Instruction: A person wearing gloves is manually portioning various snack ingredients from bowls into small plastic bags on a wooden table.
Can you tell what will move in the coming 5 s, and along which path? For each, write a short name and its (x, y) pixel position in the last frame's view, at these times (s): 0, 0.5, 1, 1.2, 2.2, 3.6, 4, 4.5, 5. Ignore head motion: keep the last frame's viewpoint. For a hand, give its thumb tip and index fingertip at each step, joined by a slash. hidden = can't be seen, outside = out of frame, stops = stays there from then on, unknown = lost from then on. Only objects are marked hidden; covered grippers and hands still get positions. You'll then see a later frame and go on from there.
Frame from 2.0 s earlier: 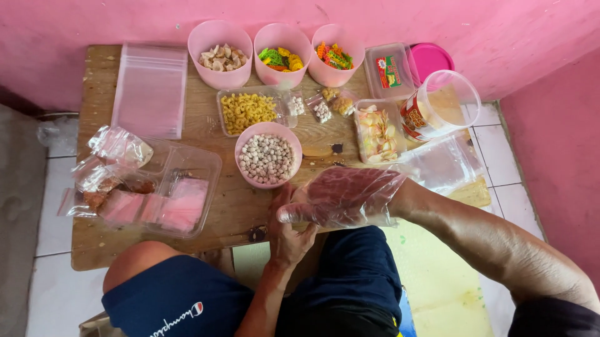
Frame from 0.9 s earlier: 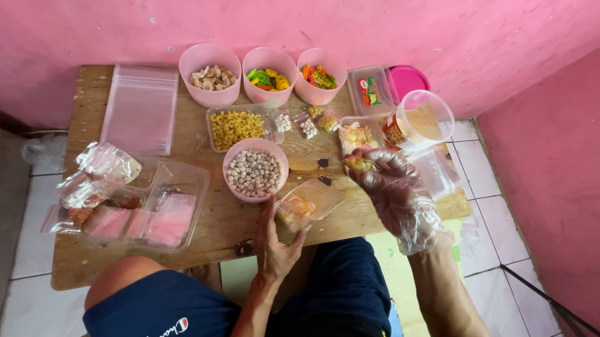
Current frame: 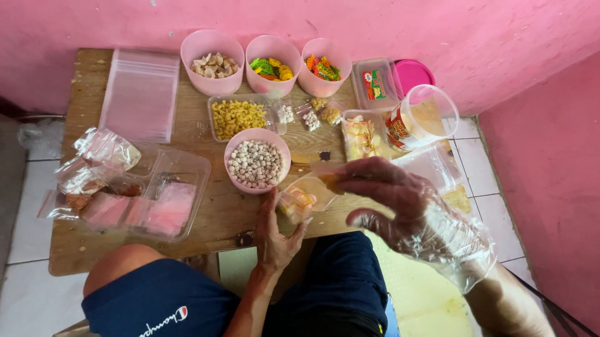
clear zip bag of mixed snacks: (306, 198) (289, 199) hidden hidden (309, 201) (305, 203) (292, 205) stops
small packet of golden snack: (331, 181) hidden hidden hidden (305, 196) hidden hidden hidden hidden
small packet of white ball snacks: (310, 119) (310, 119) (310, 119) (310, 119) (309, 116) (308, 200) hidden hidden hidden
left hand: (307, 219)/(276, 187) (306, 219)/(278, 188) (308, 219)/(279, 191) (308, 218)/(280, 191) (306, 220)/(275, 189) (305, 222)/(278, 191) (303, 223)/(279, 193) stops
right hand: (344, 209)/(337, 183) (307, 185)/(302, 170) (350, 133)/(346, 133) (310, 152)/(309, 155) (313, 133)/(308, 123) (316, 241)/(319, 207) (274, 238)/(306, 220) (267, 239)/(302, 224) (274, 251)/(299, 230)

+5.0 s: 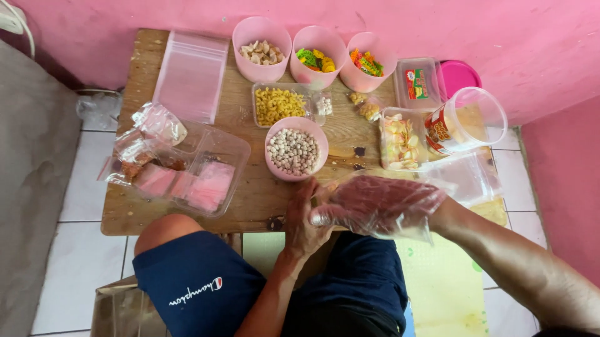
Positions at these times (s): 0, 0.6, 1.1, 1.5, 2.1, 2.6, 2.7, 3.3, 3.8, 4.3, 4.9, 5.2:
clear zip bag of mixed snacks: (323, 194) (349, 193) (348, 189) (348, 191) (352, 187) (350, 186) (349, 187) (349, 188) (349, 189) (346, 188) (348, 189) (358, 189)
sachet of white powder: (162, 124) (162, 124) (162, 124) (162, 124) (168, 122) (176, 115) (184, 111) (275, 156) (276, 141) (307, 132) (394, 152) hidden
left hand: (338, 212)/(316, 182) (348, 216)/(317, 178) (335, 222)/(324, 181) (256, 173)/(246, 148) (162, 126)/(146, 117) (169, 106)/(164, 103) (176, 97)/(171, 94) (271, 139)/(267, 137) (274, 133)/(274, 129) (302, 128)/(311, 119) (393, 158)/(400, 152) (386, 170)/(393, 174)
right hand: (313, 231)/(336, 216) (352, 229)/(374, 171) (326, 224)/(343, 173) (323, 219)/(342, 177) (314, 217)/(339, 169) (317, 219)/(338, 170) (317, 219)/(337, 170) (319, 215)/(338, 168) (319, 210)/(348, 159) (313, 216)/(341, 167) (333, 213)/(345, 167) (337, 210)/(344, 171)

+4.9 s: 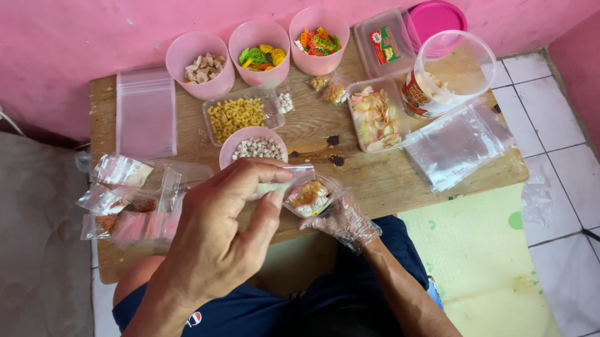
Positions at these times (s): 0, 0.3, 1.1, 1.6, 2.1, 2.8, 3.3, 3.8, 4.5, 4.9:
clear zip bag of mixed snacks: (312, 197) (320, 196) (319, 185) (317, 187) (314, 196) (317, 192) stops
sachet of red-brown seasoning: (103, 199) (103, 199) (103, 199) (103, 199) (106, 200) (109, 202) (100, 203) (79, 192) (49, 183) (73, 186)
left hand: (283, 190)/(292, 180) (302, 192)/(306, 198) (310, 247)/(306, 226) (318, 251)/(327, 204) (147, 145)/(147, 134) (103, 191)/(101, 181) (89, 204)/(92, 197) (95, 183)/(81, 176) (64, 174)/(37, 170) (84, 171)/(75, 172)
right hand: (298, 227)/(306, 173) (299, 225)/(303, 179) (304, 209)/(305, 171) (304, 199)/(309, 168) (292, 232)/(298, 192) (286, 232)/(295, 178) (285, 232)/(301, 177) (286, 232)/(298, 176) (290, 234)/(295, 179) (291, 234)/(294, 179)

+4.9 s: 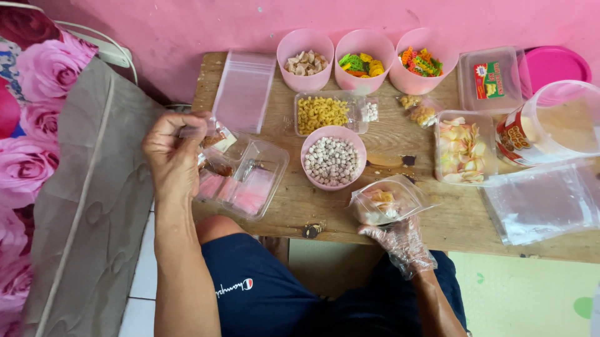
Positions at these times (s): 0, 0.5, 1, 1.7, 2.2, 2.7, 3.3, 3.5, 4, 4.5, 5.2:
clear zip bag of mixed snacks: (387, 201) (388, 202) (401, 201) (394, 202) (389, 201) (395, 211) (392, 203) (394, 202) (396, 204) (393, 203) (397, 200)
sachet of red-brown seasoning: (206, 133) (281, 138) (426, 191) hidden hidden hidden hidden hidden hidden hidden hidden
sachet of red chili seasoning: (190, 177) (190, 177) (190, 177) (190, 177) (190, 177) (190, 177) (190, 177) (184, 179) (187, 162) (207, 156) (217, 159)
left hand: (207, 123)/(201, 122) (265, 139)/(278, 124) (408, 215)/(425, 211) (397, 237)/(381, 226) (380, 226)/(388, 223) (399, 225)/(406, 203) (167, 174)/(153, 188) (175, 173)/(154, 185) (181, 156)/(182, 151) (197, 161)/(193, 135) (392, 209)/(399, 169)
right hand: (352, 236)/(370, 185) (350, 228)/(374, 180) (371, 221)/(378, 184) (378, 219)/(389, 180) (380, 196)/(387, 176) (366, 212)/(380, 181) (359, 228)/(382, 193) (364, 227)/(384, 190) (356, 229)/(387, 189) (365, 228)/(384, 189) (380, 238)/(404, 178)

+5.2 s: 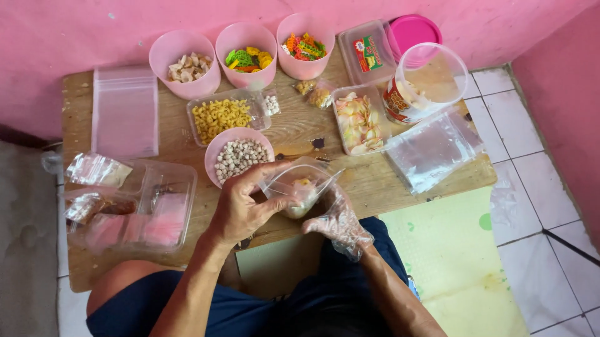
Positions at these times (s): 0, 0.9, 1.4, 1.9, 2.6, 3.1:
left hand: (293, 200)/(289, 160) (281, 171)/(286, 164) (271, 171)/(284, 165) (292, 184)/(285, 162) stops
right hand: (296, 229)/(306, 163) (321, 165)/(313, 163) (332, 161)/(308, 172) (310, 176)/(315, 175) stops

